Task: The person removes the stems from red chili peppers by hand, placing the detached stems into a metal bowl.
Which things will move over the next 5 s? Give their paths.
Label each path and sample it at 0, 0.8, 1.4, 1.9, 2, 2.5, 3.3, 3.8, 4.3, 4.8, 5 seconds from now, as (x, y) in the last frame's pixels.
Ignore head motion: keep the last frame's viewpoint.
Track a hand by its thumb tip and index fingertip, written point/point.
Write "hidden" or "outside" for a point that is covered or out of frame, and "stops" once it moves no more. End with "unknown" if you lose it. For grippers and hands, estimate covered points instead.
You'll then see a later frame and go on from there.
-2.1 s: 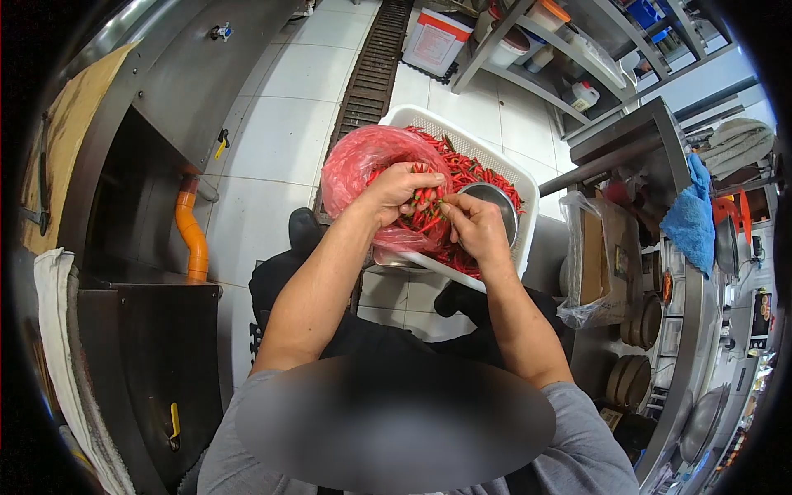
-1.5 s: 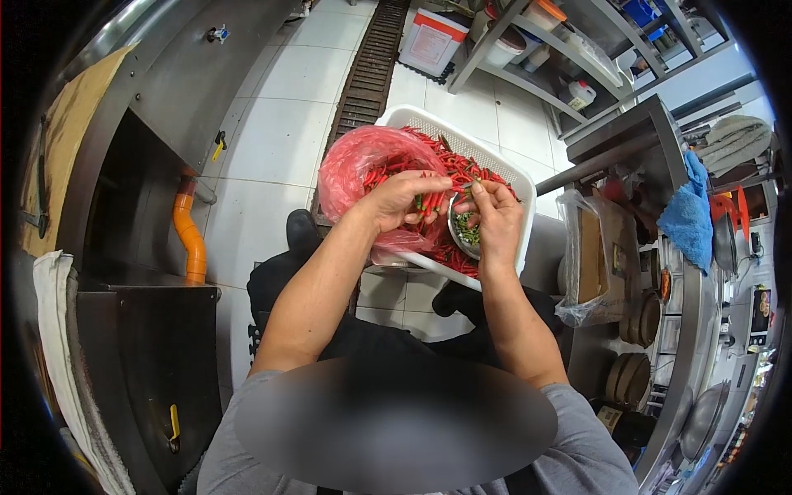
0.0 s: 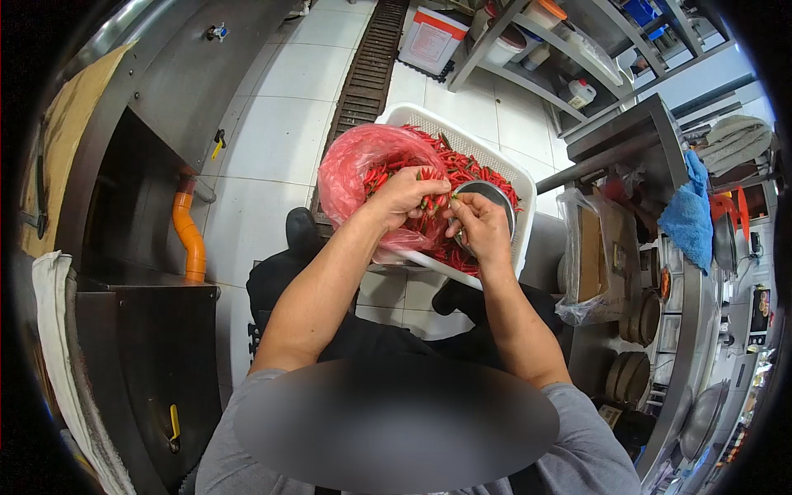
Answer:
red plastic bag of chilies: (369, 183) (369, 183) (369, 183) (369, 183) (369, 183) (361, 184) (390, 185) (417, 147) (453, 178) (543, 229) (546, 240)
metal bowl: (485, 210) (485, 210) (485, 210) (498, 221) (494, 220) (522, 205) (519, 199) stops
handful of red chilies: (432, 200) (432, 201) (409, 175) (433, 88) hidden hidden hidden hidden hidden hidden hidden
left hand: (449, 184)/(445, 191) (448, 186)/(445, 194) (427, 168)/(422, 173) (443, 101)/(439, 103) (420, 128)/(418, 122) (358, 163)/(341, 127) (383, 155)/(375, 145) (443, 93)/(445, 93) (563, 175)/(561, 156) (424, 134)/(412, 126) (427, 146)/(414, 129)
right hand: (454, 203)/(450, 202) (452, 209)/(449, 201) (497, 225)/(497, 216) (514, 216)/(528, 197) (511, 219)/(523, 197) (538, 219)/(554, 204) (453, 232)/(470, 220) (475, 178)/(477, 171) (523, 179)/(518, 154) (591, 229)/(591, 217) (591, 235)/(591, 223)

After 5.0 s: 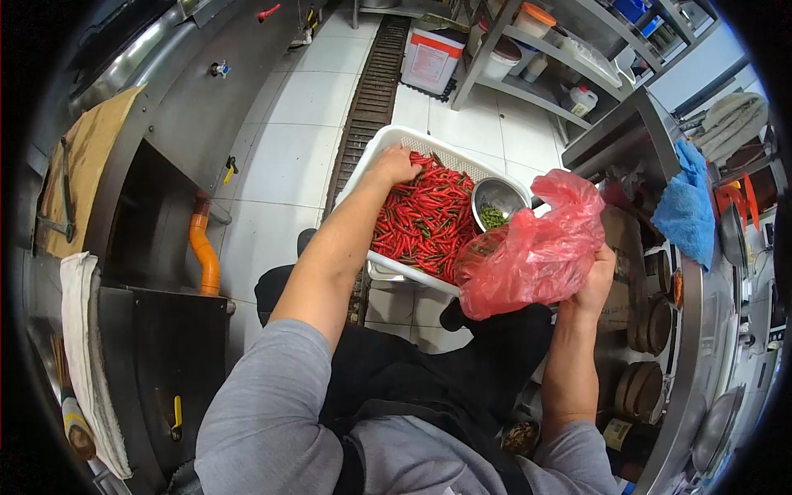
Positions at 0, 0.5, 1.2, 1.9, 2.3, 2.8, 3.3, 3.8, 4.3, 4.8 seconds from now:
red plastic bag of chilies: (535, 250) (513, 235) (435, 209) (410, 226) (431, 226) (422, 227) (427, 217) stops
left hand: (418, 165)/(407, 150) (410, 223)/(410, 201) (344, 172)/(356, 153) (390, 209)/(371, 203) (402, 173)/(406, 176) (391, 182)/(391, 183) (402, 168)/(410, 168) (388, 175)/(384, 180) (427, 183)/(423, 182) (402, 157)/(400, 154)
right hand: (568, 239)/(568, 227) (550, 225)/(548, 213) (471, 202)/(464, 193) (483, 258)/(487, 234) (479, 259)/(492, 237) (466, 258)/(478, 236) (470, 225)/(469, 223) (484, 229)/(475, 232) (477, 224)/(473, 231) (442, 271)/(437, 256)

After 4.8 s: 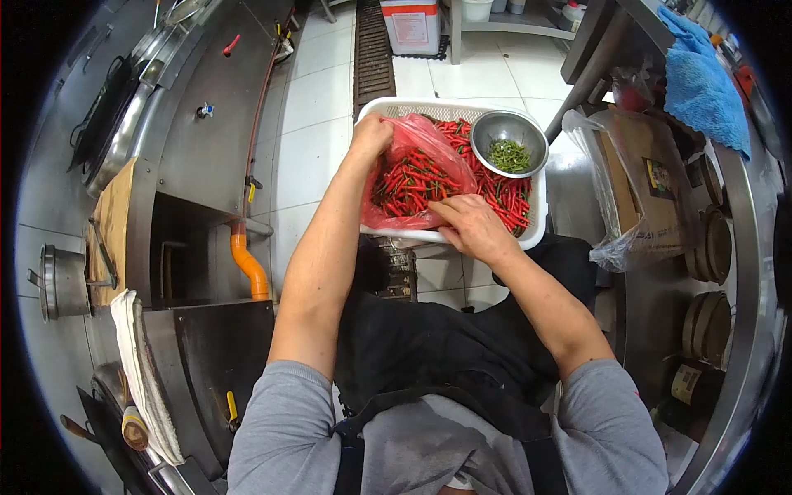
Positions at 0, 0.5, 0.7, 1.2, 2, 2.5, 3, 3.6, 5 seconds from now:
red plastic bag of chilies: (418, 177) (407, 189) stops
metal bowl: (509, 144) (509, 144) (509, 144) (509, 144) (490, 170) stops
small bunch of red chilies: hidden hidden hidden hidden hidden (445, 190) (414, 193) (404, 195) (457, 206)
left hand: (384, 124)/(385, 122) (353, 158)/(352, 155) (348, 161)/(340, 157) (411, 230)/(415, 222) (419, 190)/(420, 179) (449, 173)/(441, 182) (426, 173)/(425, 176) (403, 171)/(408, 171) (474, 203)/(473, 191)
right hand: (446, 224)/(436, 210) (473, 220)/(471, 219) (469, 217)/(467, 215) (498, 193)/(492, 174) (488, 203)/(485, 183) (463, 196)/(460, 190) (491, 182)/(490, 172) (498, 178)/(495, 171) (489, 186)/(481, 182)

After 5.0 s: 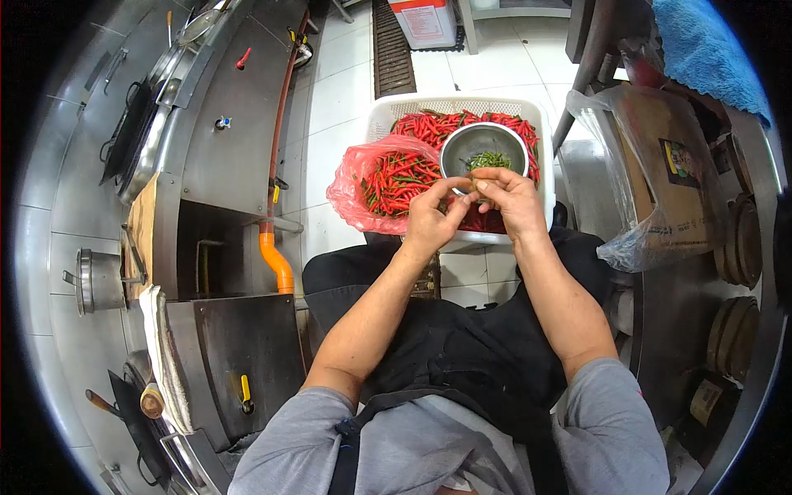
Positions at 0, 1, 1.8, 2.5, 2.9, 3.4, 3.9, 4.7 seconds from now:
red plastic bag of chilies: (389, 183) (389, 183) (389, 183) (389, 183) (380, 186) (356, 191) (360, 192) (350, 193)
small bunch of red chilies: (448, 202) hidden (472, 158) (461, 175) (364, 133) (317, 159) (328, 162) (388, 168)
left hand: (465, 198)/(464, 185) (479, 189)/(484, 181) (474, 156)/(470, 157) (464, 157)/(460, 165) (356, 115)/(361, 120) (313, 137)/(317, 135) (326, 139)/(330, 138) (383, 150)/(391, 151)
right hand: (480, 180)/(473, 175) (522, 156)/(516, 148) (484, 176)/(482, 172) (480, 185)/(476, 178) (488, 166)/(485, 158) (405, 166)/(412, 159) (407, 164)/(412, 160) (406, 168)/(410, 169)

